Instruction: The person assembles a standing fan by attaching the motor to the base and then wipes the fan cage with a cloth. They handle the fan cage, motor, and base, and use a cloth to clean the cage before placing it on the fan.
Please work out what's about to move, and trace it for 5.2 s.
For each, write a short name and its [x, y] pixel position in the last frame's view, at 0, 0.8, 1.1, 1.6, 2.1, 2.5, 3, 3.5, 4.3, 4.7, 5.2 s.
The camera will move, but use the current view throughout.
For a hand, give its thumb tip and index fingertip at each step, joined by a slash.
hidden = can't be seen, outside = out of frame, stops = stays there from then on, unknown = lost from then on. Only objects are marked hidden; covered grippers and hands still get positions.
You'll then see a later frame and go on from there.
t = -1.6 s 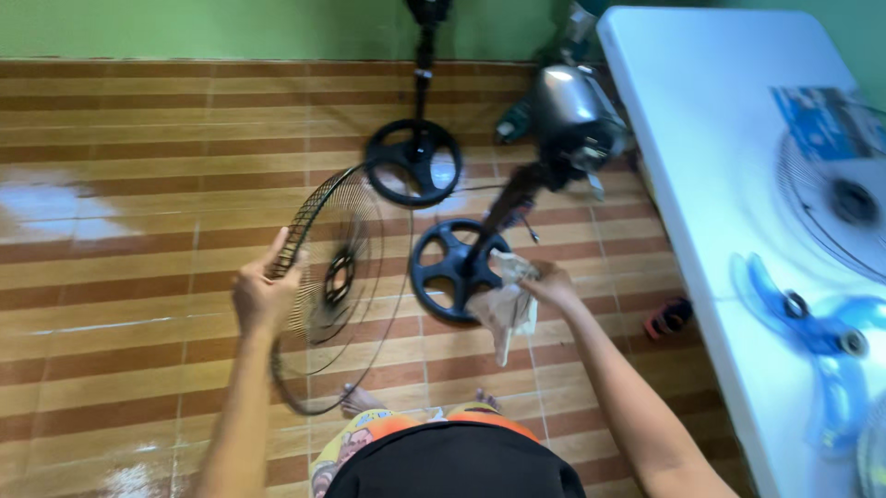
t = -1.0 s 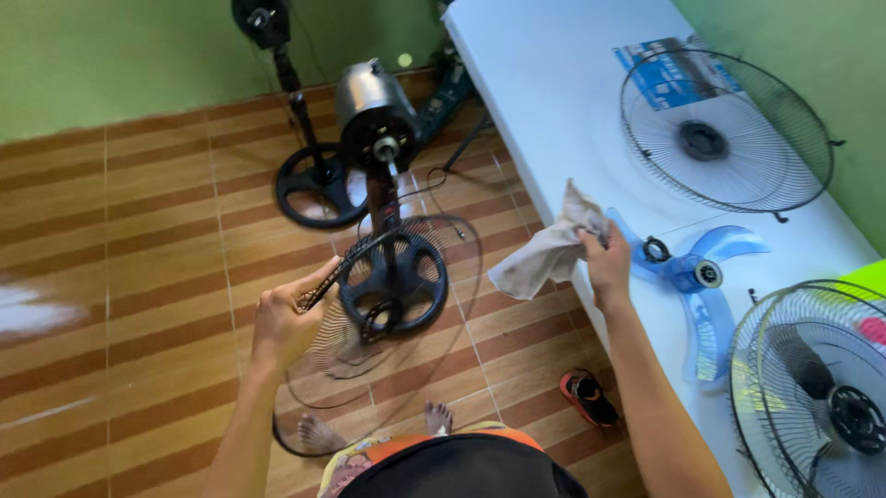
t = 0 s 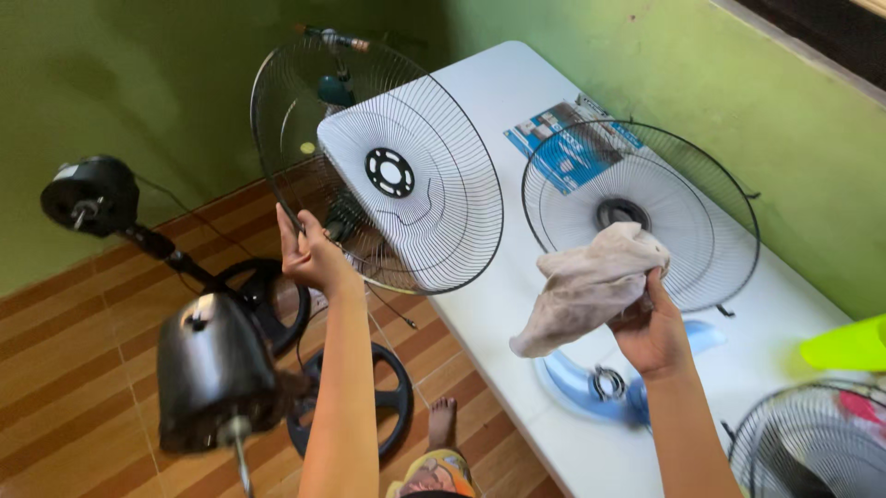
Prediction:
black wire rear fan cage: [379, 166] [416, 151] [419, 150] [415, 143] [375, 107] [447, 273] [485, 339] [271, 437] outside [115, 477] [121, 455]
off-white cleaning cloth: [591, 285] [576, 254] [579, 253] [568, 262] [568, 205] [488, 109] [632, 249] [502, 312] [356, 409] [348, 385] [354, 373]
left hand: [304, 212]/[280, 203] [341, 202]/[342, 207] [350, 199]/[339, 205] [405, 223]/[390, 221] [261, 98]/[239, 78] [369, 95]/[361, 64] [200, 301]/[127, 249] outside outside outside outside
right hand: [659, 269]/[629, 255] [628, 236]/[606, 235] [631, 231]/[608, 232] [603, 250]/[584, 249] [538, 193]/[556, 170] [483, 85]/outside [630, 153]/[645, 141] [515, 234]/[517, 209] [360, 359]/[353, 347] [351, 335]/[342, 323] [353, 322]/[344, 311]

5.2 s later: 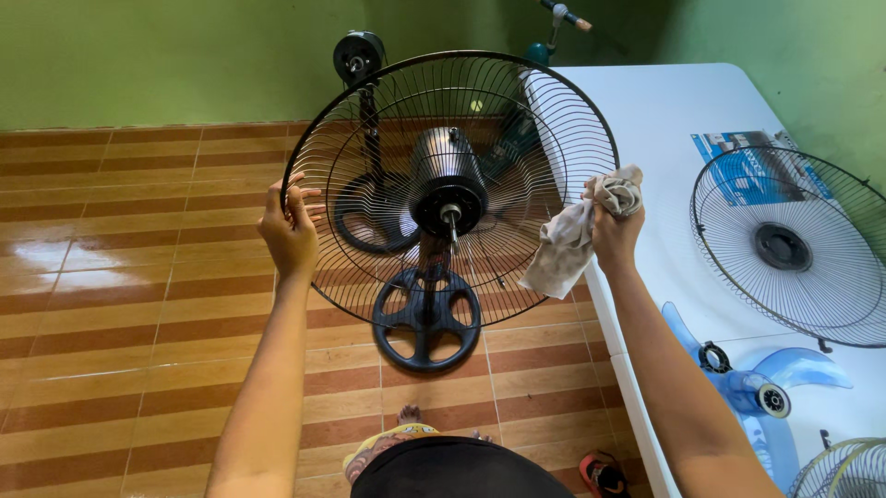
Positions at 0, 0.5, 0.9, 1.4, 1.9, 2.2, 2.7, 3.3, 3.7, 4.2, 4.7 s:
black wire rear fan cage: [448, 198] [450, 200] [451, 202] [458, 212] [468, 216] [468, 216] [461, 216] [453, 211] [451, 203] [451, 203] [469, 197]
off-white cleaning cloth: [576, 235] [571, 239] [572, 247] [578, 259] [602, 287] [581, 310] [523, 235] [501, 339] [523, 356] [563, 260] [367, 296]
left hand: [296, 184]/[302, 173] [295, 193]/[296, 181] [302, 200]/[284, 185] [315, 207]/[285, 193] [440, 294]/[433, 286] [490, 268]/[477, 246] [472, 262]/[474, 223] [474, 249]/[466, 218] [439, 285]/[430, 270] [354, 296]/[327, 276] [358, 295]/[363, 295]
right hand: [596, 195]/[597, 183] [587, 202]/[597, 186] [583, 214]/[606, 193] [595, 234]/[621, 204] [624, 263]/[648, 257] [574, 293]/[598, 283] [516, 227]/[526, 210] [474, 321]/[484, 304] [511, 347]/[516, 330] [555, 281]/[569, 257] [409, 305]/[403, 300]

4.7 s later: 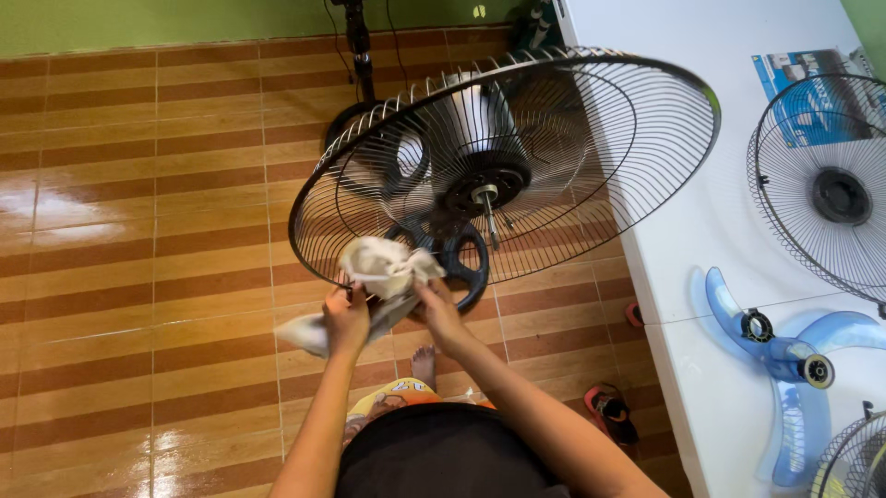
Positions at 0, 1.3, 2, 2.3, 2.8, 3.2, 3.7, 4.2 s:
black wire rear fan cage: [498, 173] [513, 239] [310, 369] [261, 335] [182, 257] [110, 298] [74, 275] [58, 270]
off-white cleaning cloth: [374, 279] [510, 295] [311, 297] [275, 289] [253, 365] [311, 244] [241, 156] [264, 170]
left hand: [363, 279]/[369, 278] [250, 208]/[270, 205] [185, 266]/[41, 301] [247, 233]/[249, 230] [182, 242]/[210, 234] [120, 276]/[166, 279] [79, 359]/[119, 352] [77, 377]/[117, 356]
right hand: [422, 288]/[414, 279] [536, 314]/[542, 281] [358, 286]/[351, 268] [313, 310]/[306, 291] [281, 363]/[278, 346] [324, 237]/[335, 214] [232, 165]/[239, 154] [295, 187]/[275, 169]

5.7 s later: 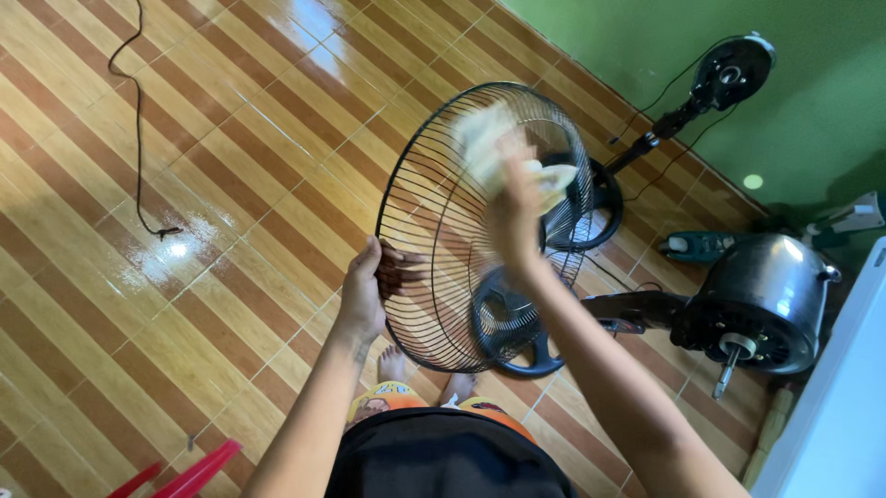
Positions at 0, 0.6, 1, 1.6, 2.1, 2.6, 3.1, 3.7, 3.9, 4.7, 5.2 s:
black wire rear fan cage: [485, 228] [469, 226] [467, 217] [465, 217] [461, 193] [451, 198] [466, 238] [449, 247] [441, 259] [433, 249] [421, 264]
off-white cleaning cloth: [496, 152] [439, 201] [443, 254] [452, 294] [487, 288] [536, 272] [509, 189] [440, 201] [483, 195] [542, 201] [512, 225]
left hand: [368, 239]/[392, 257] [375, 236]/[401, 247] [366, 238]/[393, 251] [357, 238]/[396, 243] [345, 230]/[383, 224] [323, 230]/[356, 227] [349, 246]/[381, 263] [374, 245]/[397, 273] [377, 252]/[393, 282] [332, 265]/[336, 292] [379, 210]/[384, 239]
right hand: [495, 186]/[504, 158] [462, 222]/[435, 196] [442, 274]/[432, 253] [433, 316]/[420, 306] [469, 334]/[455, 316] [520, 316]/[531, 291] [487, 191]/[495, 164] [428, 221]/[408, 207] [488, 168]/[489, 139] [563, 160]/[557, 153] [516, 167]/[525, 170]

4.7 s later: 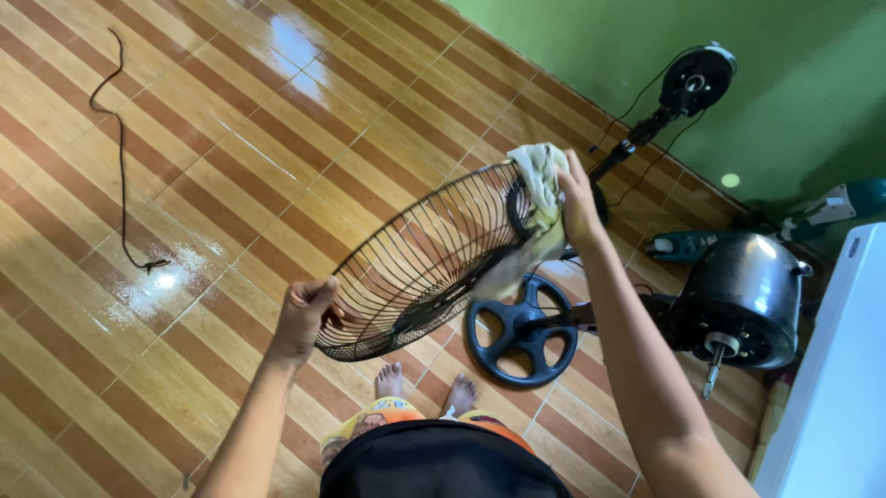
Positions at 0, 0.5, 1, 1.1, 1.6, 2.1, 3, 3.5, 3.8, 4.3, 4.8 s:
black wire rear fan cage: [432, 263] [423, 278] [416, 270] [408, 268] [412, 270] [422, 263] [429, 258] [433, 290] [402, 284] [416, 272] [413, 266]
off-white cleaning cloth: [534, 210] [508, 235] [475, 263] [499, 274] [467, 247] [529, 256] [478, 250] [492, 315] [475, 298] [514, 211] [534, 206]
left hand: [333, 284]/[338, 311] [380, 228]/[385, 256] [399, 214]/[394, 251] [362, 215]/[353, 266] [365, 218]/[360, 263] [328, 204]/[334, 242] [393, 203]/[396, 247] [346, 227]/[357, 266] [351, 234]/[362, 271] [354, 230]/[354, 271] [318, 225]/[334, 273]
right hand: [552, 170]/[546, 164] [508, 180]/[517, 182] [453, 235]/[452, 229] [502, 207]/[504, 191] [449, 228]/[450, 218] [525, 184]/[524, 194] [470, 206]/[481, 201] [564, 221]/[561, 221] [491, 265]/[478, 268] [524, 200]/[528, 179] [536, 198]/[531, 181]

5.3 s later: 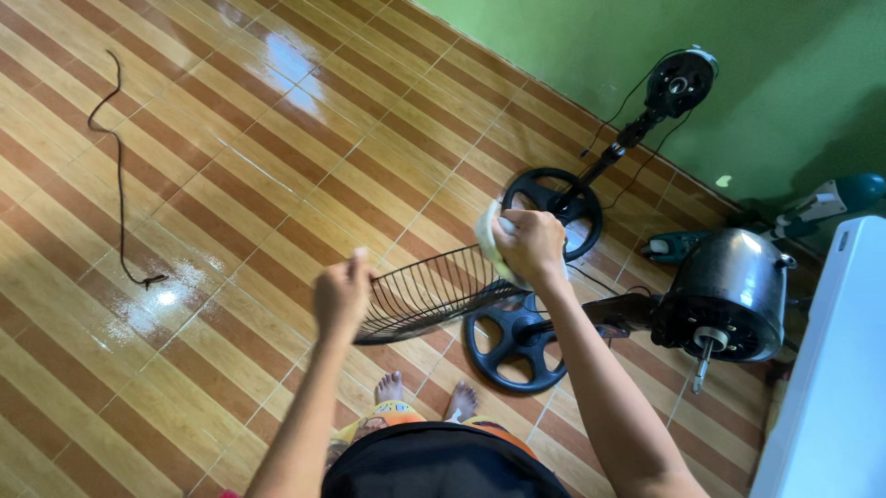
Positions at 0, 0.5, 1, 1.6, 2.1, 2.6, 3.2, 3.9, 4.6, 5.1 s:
black wire rear fan cage: [436, 290] [435, 265] [413, 265] [410, 269] [454, 295] [439, 267] [418, 273] [429, 274] [451, 252] [459, 251]
off-white cleaning cloth: [497, 243] [542, 223] [443, 238] [556, 245] [531, 285] [553, 307] [528, 291] [530, 258] [501, 275] [489, 231]
left hand: [360, 251]/[372, 280] [378, 217]/[383, 261] [377, 211]/[376, 252] [263, 230]/[265, 271] [449, 231]/[437, 256] [428, 197]/[403, 234] [373, 195]/[352, 229] [391, 204]/[379, 248] [326, 218]/[342, 248] [341, 239]/[346, 260]
right hand: [494, 216]/[502, 220] [547, 213]/[540, 196] [417, 228]/[427, 221] [552, 215]/[540, 219] [531, 246]/[532, 255] [561, 268]/[557, 261] [531, 251]/[523, 260] [556, 222]/[549, 222] [550, 275]/[528, 266] [467, 258]/[483, 222]

